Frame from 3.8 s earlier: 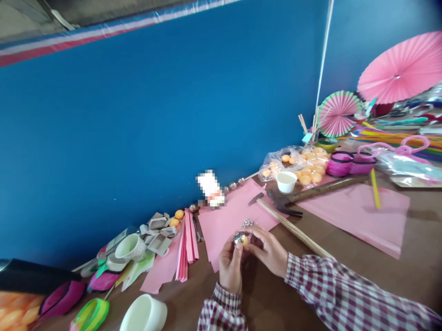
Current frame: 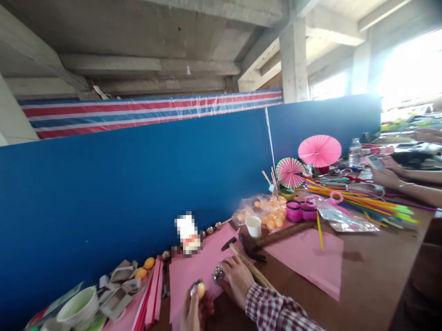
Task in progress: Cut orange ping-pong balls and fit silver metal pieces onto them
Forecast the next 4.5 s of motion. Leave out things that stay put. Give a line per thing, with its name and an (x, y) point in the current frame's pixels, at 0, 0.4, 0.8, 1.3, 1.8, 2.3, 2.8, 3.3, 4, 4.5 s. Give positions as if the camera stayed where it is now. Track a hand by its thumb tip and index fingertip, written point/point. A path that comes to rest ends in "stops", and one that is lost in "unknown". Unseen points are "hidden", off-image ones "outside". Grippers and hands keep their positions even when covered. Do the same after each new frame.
orange ball studded with silver tacks: (198, 290) (197, 291) (198, 289) (200, 288) (200, 286) (200, 285) (204, 283) stops
left hand: (202, 288)/(203, 284) (196, 284)/(201, 283) (199, 285)/(201, 281) (194, 286)/(200, 275) (201, 286)/(197, 274) (202, 285)/(198, 273) (203, 286)/(201, 273) stops
right hand: (221, 278)/(218, 265) (230, 266)/(224, 266) (228, 269)/(225, 272) (230, 267)/(228, 272) (220, 272)/(219, 277) (217, 277)/(215, 281) (214, 281)/(214, 280) (213, 283)/(213, 287) (212, 284)/(213, 289) (212, 284)/(210, 289)

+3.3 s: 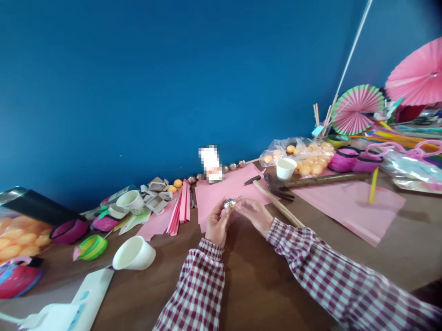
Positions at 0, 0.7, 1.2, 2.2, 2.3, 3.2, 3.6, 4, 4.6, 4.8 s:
right hand: (237, 207)/(236, 210) (236, 207)/(236, 211) (236, 208)/(233, 210) (236, 209)/(234, 212) (236, 210)/(235, 212) (236, 210)/(230, 200) stops

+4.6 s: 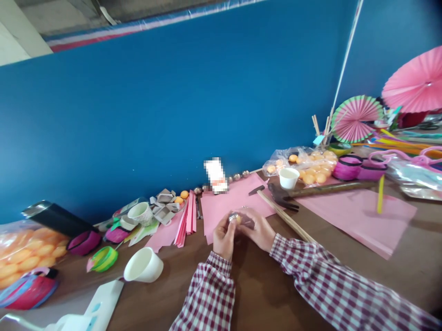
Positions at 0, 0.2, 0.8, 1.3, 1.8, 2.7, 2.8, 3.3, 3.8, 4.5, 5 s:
orange ball studded with silver tacks: (235, 219) (236, 219) (227, 215) (216, 214) (216, 214) (209, 216) stops
small hammer with pale wooden handle: (280, 211) (280, 211) (280, 211) (275, 212) (249, 231) (243, 231) (239, 235) (243, 232) stops
left hand: (234, 221)/(232, 210) (233, 220)/(236, 212) (224, 217)/(223, 209) (213, 217)/(210, 210) (214, 215)/(212, 209) (210, 215)/(206, 210) (210, 215)/(206, 210) (210, 215)/(205, 211) (208, 215)/(205, 209) (210, 215)/(206, 209) (211, 215)/(205, 209)
right hand: (238, 225)/(234, 211) (238, 224)/(235, 211) (251, 214)/(247, 202) (276, 210)/(271, 206) (245, 225)/(240, 211) (242, 231)/(237, 214) stops

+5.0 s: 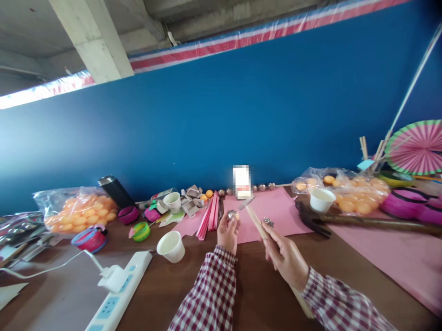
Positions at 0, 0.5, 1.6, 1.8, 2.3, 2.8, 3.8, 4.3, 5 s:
small hammer with pale wooden handle: (267, 239) (264, 241) (262, 242) (263, 242) (262, 241) (263, 241) (261, 242) (262, 240) (285, 223)
right hand: (266, 240)/(261, 223) (265, 242)/(260, 224) (265, 241)/(259, 226) (265, 240)/(259, 226) (264, 241)/(259, 226) (264, 241)/(259, 226) (265, 240)/(259, 225) (265, 240)/(260, 226) (289, 228)/(280, 209)

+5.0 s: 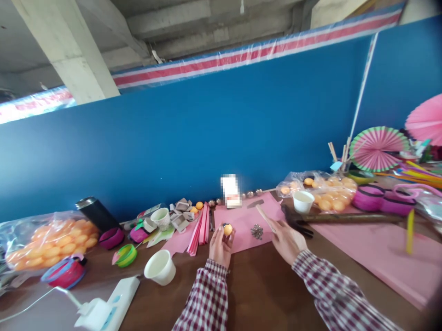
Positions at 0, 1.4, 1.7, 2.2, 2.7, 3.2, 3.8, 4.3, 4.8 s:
orange ball studded with silver tacks: (227, 230) (238, 235) (238, 235) (238, 236) (241, 238) stops
small hammer with pale wooden handle: (274, 227) (281, 233) stops
left hand: (222, 227)/(223, 222) (235, 231)/(236, 226) (235, 231)/(236, 227) (236, 230)/(236, 227) (239, 233)/(239, 228) (236, 231)/(237, 228) (239, 234)/(238, 231) stops
right hand: (275, 232)/(266, 214) (263, 235)/(261, 237) (263, 235)/(261, 239) (264, 236)/(263, 239) (256, 247)/(253, 248) (254, 248)/(250, 249) (254, 250)/(251, 249) (254, 247)/(252, 248) (251, 243)/(251, 245)

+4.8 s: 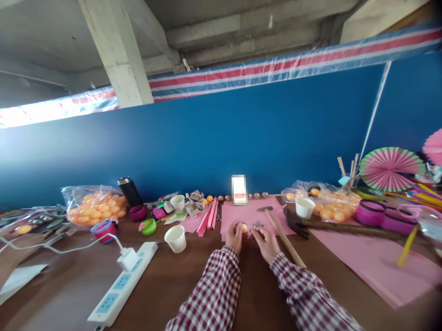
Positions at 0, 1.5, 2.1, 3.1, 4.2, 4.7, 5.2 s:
right hand: (252, 230)/(251, 233) (246, 223)/(244, 225) (245, 223)/(244, 227) stops

